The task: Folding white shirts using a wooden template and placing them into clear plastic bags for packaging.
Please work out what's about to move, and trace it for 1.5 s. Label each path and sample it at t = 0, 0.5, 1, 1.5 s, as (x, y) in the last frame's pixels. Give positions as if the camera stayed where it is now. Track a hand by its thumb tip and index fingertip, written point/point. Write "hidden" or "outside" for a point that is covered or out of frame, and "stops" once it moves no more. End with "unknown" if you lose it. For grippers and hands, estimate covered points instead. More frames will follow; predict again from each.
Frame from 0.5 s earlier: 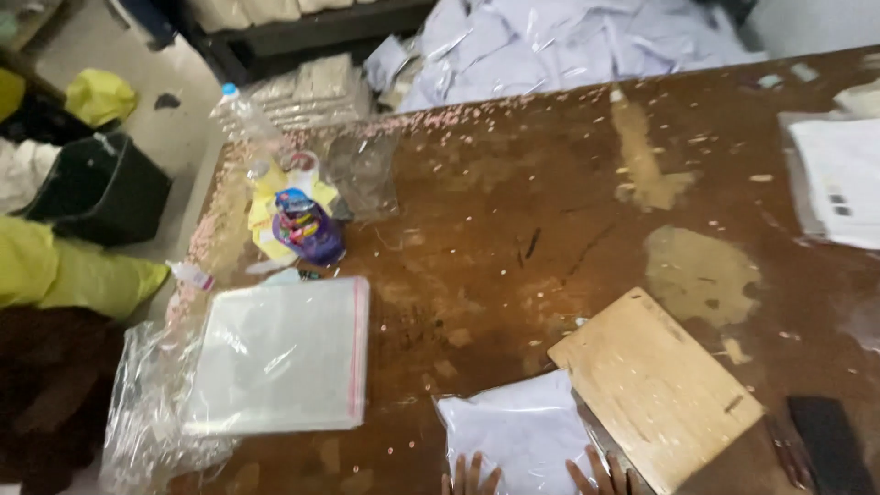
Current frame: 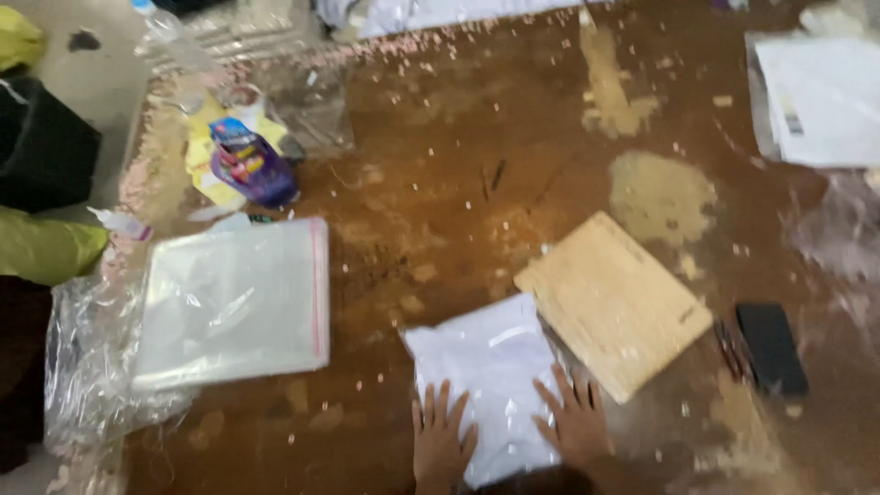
left hand: (475, 424)/(466, 393) (473, 433)/(463, 401) (476, 442)/(468, 409) (476, 442)/(469, 410)

